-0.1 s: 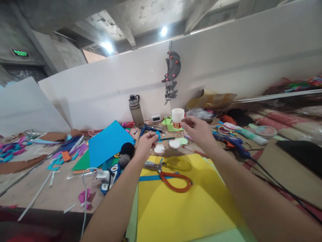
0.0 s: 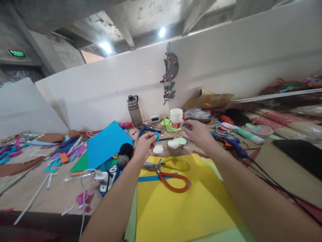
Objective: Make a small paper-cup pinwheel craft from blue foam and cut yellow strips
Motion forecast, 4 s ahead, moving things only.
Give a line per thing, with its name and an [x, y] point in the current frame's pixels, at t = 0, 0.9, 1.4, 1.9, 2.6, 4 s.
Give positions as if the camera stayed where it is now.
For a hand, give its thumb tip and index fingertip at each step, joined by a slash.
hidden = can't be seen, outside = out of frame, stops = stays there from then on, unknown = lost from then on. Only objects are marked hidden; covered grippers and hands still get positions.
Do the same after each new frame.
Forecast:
small blue foam piece: [156, 135] [157, 136] [158, 137] [162, 140] [165, 140] [166, 140]
light green paper circle: [181, 141] [181, 140] [178, 134] [169, 139] [167, 143] [167, 147]
left hand: [159, 135]/[155, 137] [159, 135]/[156, 137] [160, 136]/[158, 139] [164, 139]/[161, 139] [166, 140]/[163, 142] [169, 142]/[166, 143]
right hand: [183, 128]/[182, 127] [183, 141]/[179, 136] [180, 131]/[179, 134] [171, 136]/[168, 138] [166, 139]/[167, 139] [168, 139]/[167, 139]

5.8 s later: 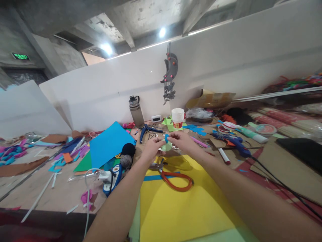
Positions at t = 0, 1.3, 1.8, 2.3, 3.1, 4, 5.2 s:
small blue foam piece: [167, 138] [171, 154] stops
light green paper circle: [168, 145] [160, 137] [159, 137] [161, 138] [156, 137] [160, 138] [159, 138]
dark blue glue gun with orange trigger: [234, 141] [234, 141] [231, 140] [234, 131] [178, 130] [177, 134] [177, 135]
left hand: [168, 140]/[168, 141] [161, 136]/[159, 136] [160, 137]/[159, 136] [162, 138]/[161, 137] [157, 136]/[155, 137] [161, 138]/[159, 139] [161, 138]/[158, 139]
right hand: [168, 137]/[168, 140] [186, 131]/[186, 133] [231, 145]/[242, 152] [232, 134]/[233, 136] [175, 137]/[175, 136] [175, 141]/[174, 135] [175, 142]/[174, 137]

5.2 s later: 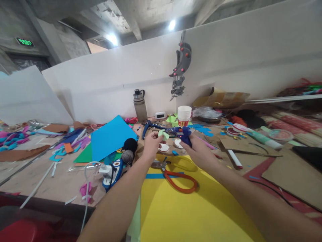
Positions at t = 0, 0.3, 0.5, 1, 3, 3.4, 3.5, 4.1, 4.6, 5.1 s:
small blue foam piece: [175, 153] [175, 153] [175, 153] [175, 153] [175, 153] [175, 153] [175, 153] [177, 143] [179, 132] [178, 135]
light green paper circle: [164, 135] [164, 135] [165, 136] [164, 135] [162, 133] [161, 132] [162, 132] [161, 133] [169, 137] [173, 140]
dark blue glue gun with orange trigger: [184, 132] [184, 132] [184, 133] [184, 133] [229, 130] [224, 136] [230, 138] stops
left hand: [165, 135]/[162, 136] [165, 135]/[162, 135] [166, 135]/[163, 136] [166, 135]/[163, 135] [163, 133]/[161, 133] [163, 132]/[160, 132] [163, 133]/[160, 132] [163, 132]/[160, 133] [170, 137]/[167, 137] [176, 140]/[174, 139]
right hand: [181, 140]/[179, 135] [181, 140]/[179, 135] [181, 141]/[179, 135] [181, 140]/[179, 135] [225, 129]/[229, 136] [220, 129]/[223, 131] [212, 131]/[213, 133] [177, 153]/[176, 152] [179, 131]/[182, 132] [178, 133]/[181, 135]

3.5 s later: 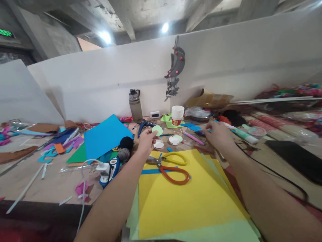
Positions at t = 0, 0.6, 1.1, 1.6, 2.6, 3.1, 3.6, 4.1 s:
small blue foam piece: [170, 149] [172, 139] [174, 130] [173, 132] stops
light green paper circle: [157, 130] [157, 131] [164, 135] [168, 137] [170, 138] stops
left hand: [158, 131]/[156, 130] [158, 130]/[155, 131] [165, 135]/[162, 135] [171, 137]/[169, 136] stops
right hand: [202, 129]/[203, 131] [171, 150]/[170, 149] [173, 128]/[176, 130] [172, 130]/[175, 132] stops

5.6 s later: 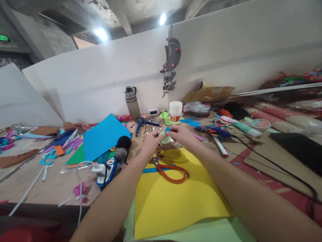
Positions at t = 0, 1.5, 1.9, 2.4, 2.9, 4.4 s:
small blue foam piece: [168, 130] [165, 127] [167, 129] [167, 129] [163, 124] [169, 125]
left hand: [168, 134]/[167, 135] [166, 134]/[164, 135] [168, 135]/[165, 137] [167, 135]/[165, 136] [165, 132]/[162, 133] [153, 137]/[152, 135]
right hand: [166, 132]/[167, 134] [166, 128]/[167, 132] [167, 130]/[168, 133] [166, 130]/[167, 132] [171, 121]/[171, 129] [166, 128]/[171, 130]

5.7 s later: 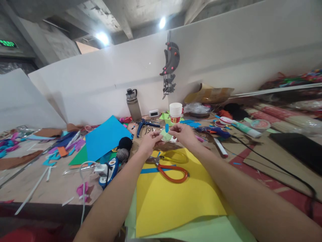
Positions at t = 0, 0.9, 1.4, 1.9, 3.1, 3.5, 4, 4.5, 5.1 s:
small blue foam piece: [167, 128] [165, 130] [164, 131] [162, 129] [161, 128] [154, 127] [152, 127] stops
light green paper circle: [167, 135] [165, 136] [164, 138] [163, 136] [163, 133] [159, 132] [157, 131] stops
left hand: [165, 135]/[163, 133] [166, 135]/[163, 133] [165, 133]/[164, 131] [164, 132]/[161, 130] [164, 133]/[162, 133] [159, 131]/[156, 131] [158, 131]/[153, 132] stops
right hand: [167, 131]/[170, 131] [168, 133]/[168, 131] [166, 134]/[164, 133] [166, 135]/[165, 134] [164, 133]/[163, 132] [165, 130]/[165, 131] [163, 136]/[161, 135] stops

